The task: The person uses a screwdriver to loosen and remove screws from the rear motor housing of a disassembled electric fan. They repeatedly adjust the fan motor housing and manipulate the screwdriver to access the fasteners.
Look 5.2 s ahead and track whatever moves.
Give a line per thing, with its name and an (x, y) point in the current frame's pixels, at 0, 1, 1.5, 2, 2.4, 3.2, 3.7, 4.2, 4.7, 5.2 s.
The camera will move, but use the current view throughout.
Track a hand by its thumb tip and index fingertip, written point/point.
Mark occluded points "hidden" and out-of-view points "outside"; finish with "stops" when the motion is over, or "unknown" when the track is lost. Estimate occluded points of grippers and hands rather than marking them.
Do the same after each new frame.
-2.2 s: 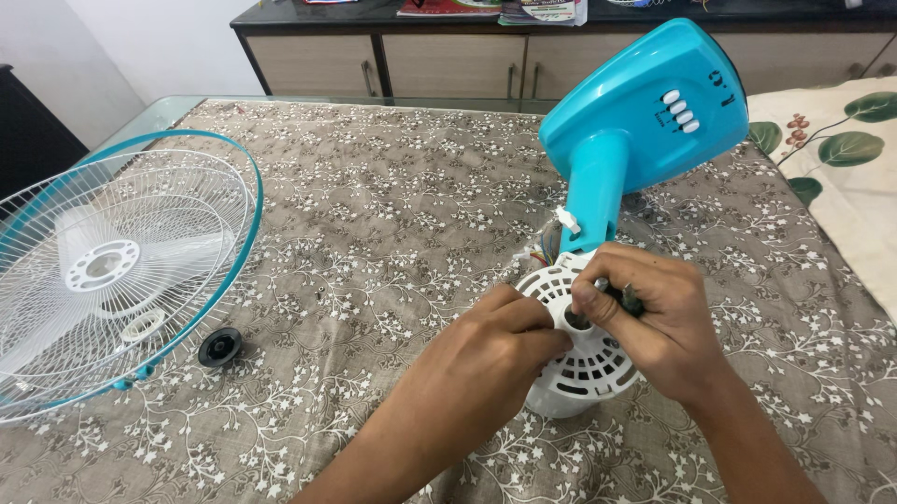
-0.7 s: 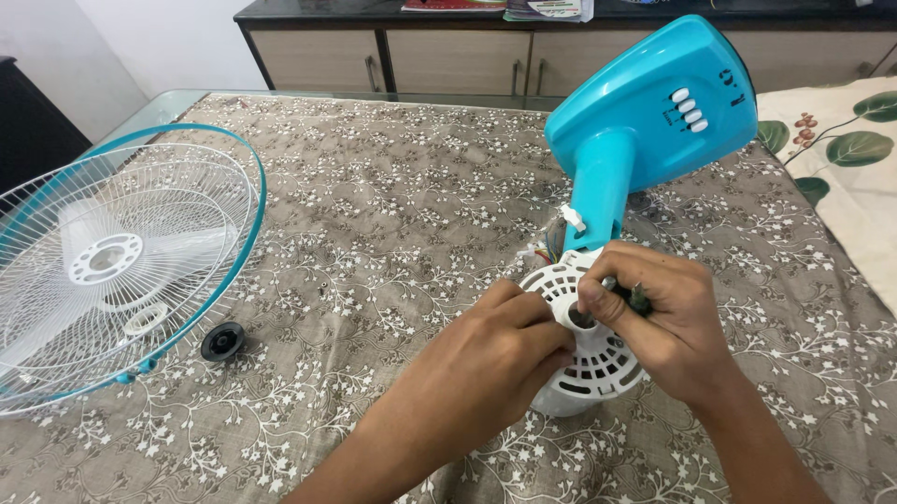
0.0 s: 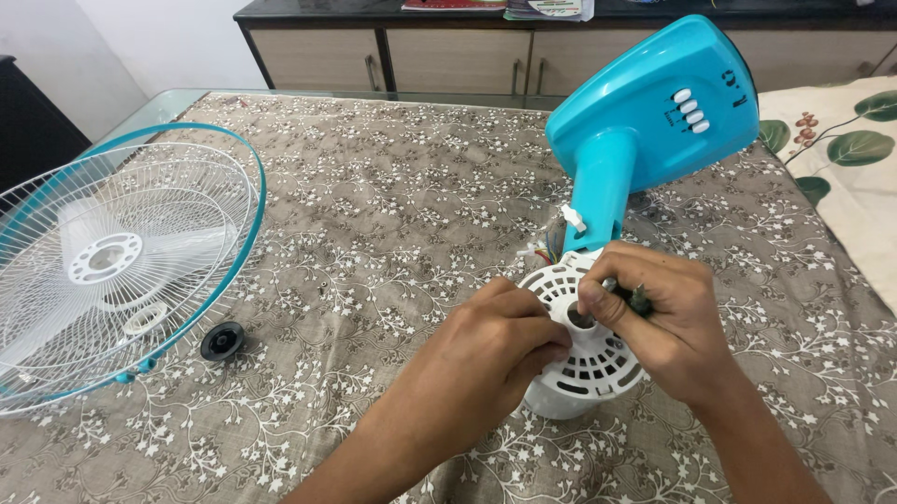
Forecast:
left hand: (551, 364)/(561, 351) (550, 365)/(556, 348) (539, 366)/(556, 345) (558, 371)/(560, 358) (554, 372)/(570, 359) (548, 369)/(568, 352) (543, 369)/(565, 354) (549, 372)/(552, 363) (542, 385)/(546, 375) (555, 379)/(567, 364)

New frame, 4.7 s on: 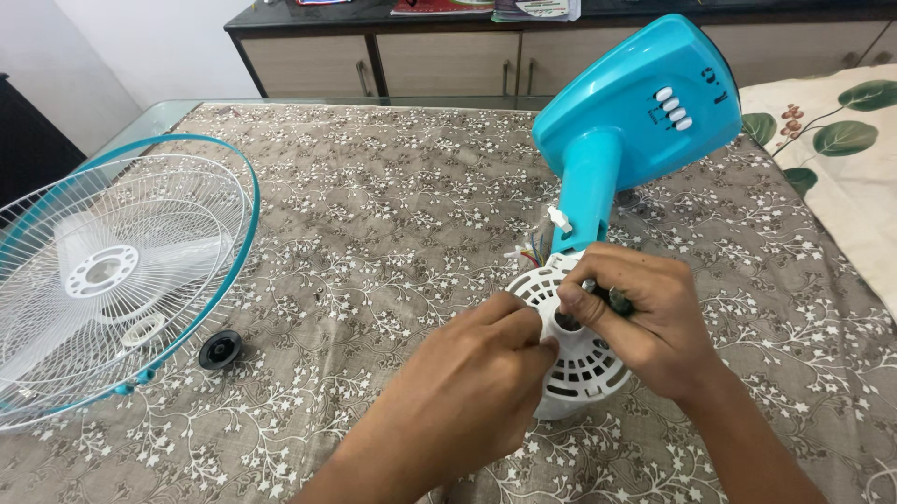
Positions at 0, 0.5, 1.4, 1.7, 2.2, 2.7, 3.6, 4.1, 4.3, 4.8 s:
left hand: (530, 383)/(535, 373) (543, 378)/(555, 363) (544, 360)/(529, 333) (549, 358)/(536, 345) (562, 360)/(546, 335) (540, 367)/(540, 351) (552, 381)/(545, 366) (530, 367)/(533, 356) (543, 364)/(543, 350) (558, 365)/(565, 349)

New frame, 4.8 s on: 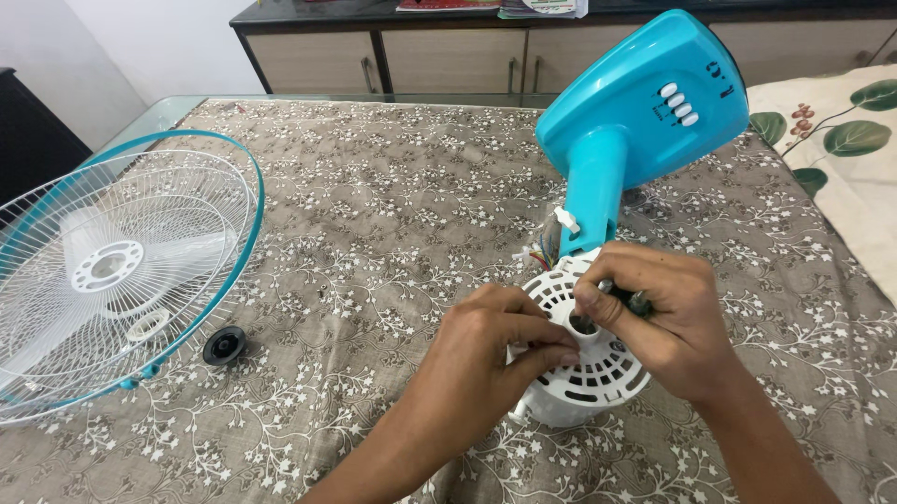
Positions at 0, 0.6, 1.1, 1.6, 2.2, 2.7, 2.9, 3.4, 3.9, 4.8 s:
left hand: (567, 362)/(574, 346) (564, 363)/(568, 356) (560, 375)/(574, 362) (556, 371)/(573, 356) (549, 365)/(572, 348) (548, 372)/(567, 352) (550, 371)/(569, 353) (555, 363)/(574, 349) (550, 369)/(566, 354) (560, 372)/(567, 356)

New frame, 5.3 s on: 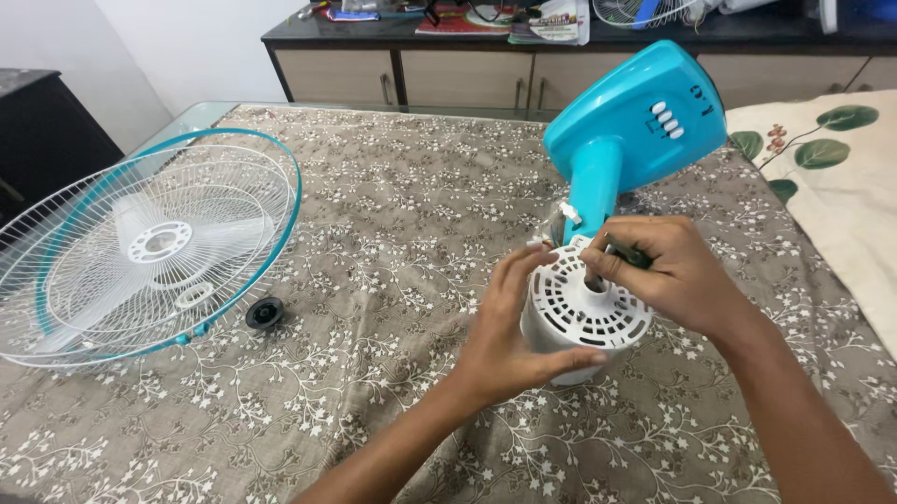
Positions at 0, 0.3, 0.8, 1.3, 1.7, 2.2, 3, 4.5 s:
green-handled screwdriver: (626, 253) (655, 248) (648, 298) (615, 296) (611, 297) (606, 295) (585, 296) (580, 296)
left hand: (600, 361)/(555, 257) (600, 378)/(532, 247) (593, 387)/(530, 261) (593, 391)/(530, 263) (591, 392)/(527, 261) (591, 389)/(529, 261) stops
right hand: (583, 259)/(589, 267) (606, 261)/(631, 226) (639, 323)/(643, 286) (617, 321)/(617, 284) (614, 316)/(617, 283) (614, 312)/(622, 287) (634, 288)/(596, 289) (599, 291)/(577, 292)

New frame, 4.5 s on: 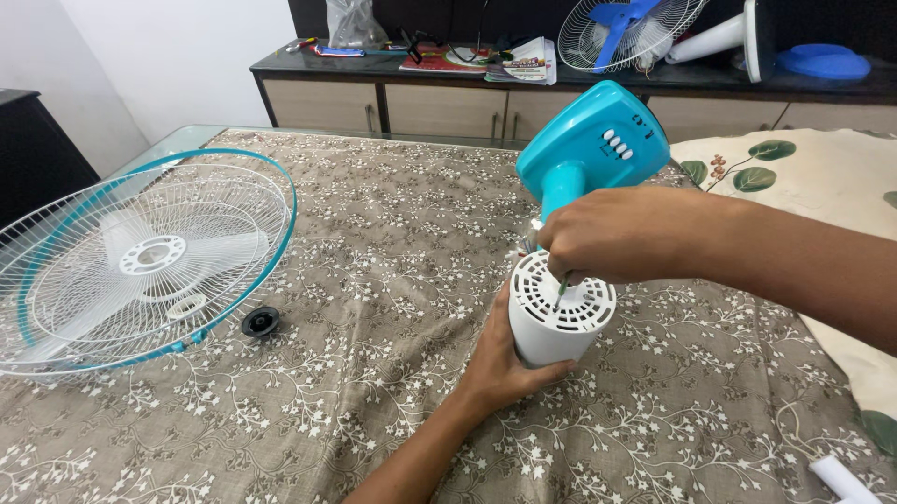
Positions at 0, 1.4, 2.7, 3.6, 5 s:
green-handled screwdriver: (563, 287) (567, 283) (581, 268) (562, 284) (568, 270)
right hand: (579, 282)/(561, 284) (569, 281)/(576, 280) (573, 287)/(555, 279) (561, 278)/(584, 262) (587, 281)/(570, 276)

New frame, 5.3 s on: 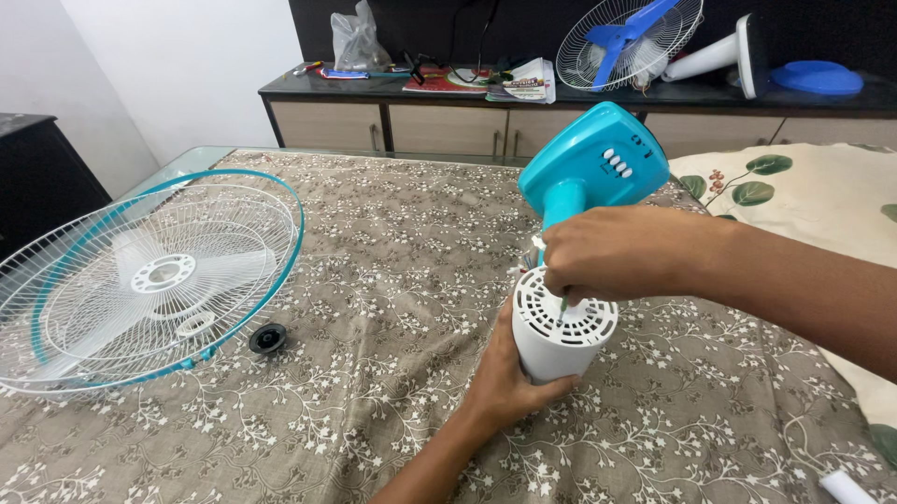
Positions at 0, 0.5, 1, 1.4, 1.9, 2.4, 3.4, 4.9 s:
green-handled screwdriver: (565, 302) (566, 302) (568, 300) (565, 304) (565, 302) (570, 304) (564, 300) (583, 286)
left hand: (575, 382)/(523, 283) (572, 380)/(523, 284) (576, 382)/(521, 282) (575, 383)/(524, 283) (575, 381)/(524, 281) (576, 381)/(524, 282) (572, 381)/(519, 283) (589, 351)/(513, 268)
right hand: (576, 306)/(568, 299) (562, 299)/(578, 285) (578, 307)/(569, 294) (574, 311)/(567, 294) (579, 313)/(569, 294) (572, 299)/(598, 287) (570, 304)/(562, 298) (560, 283)/(558, 270)

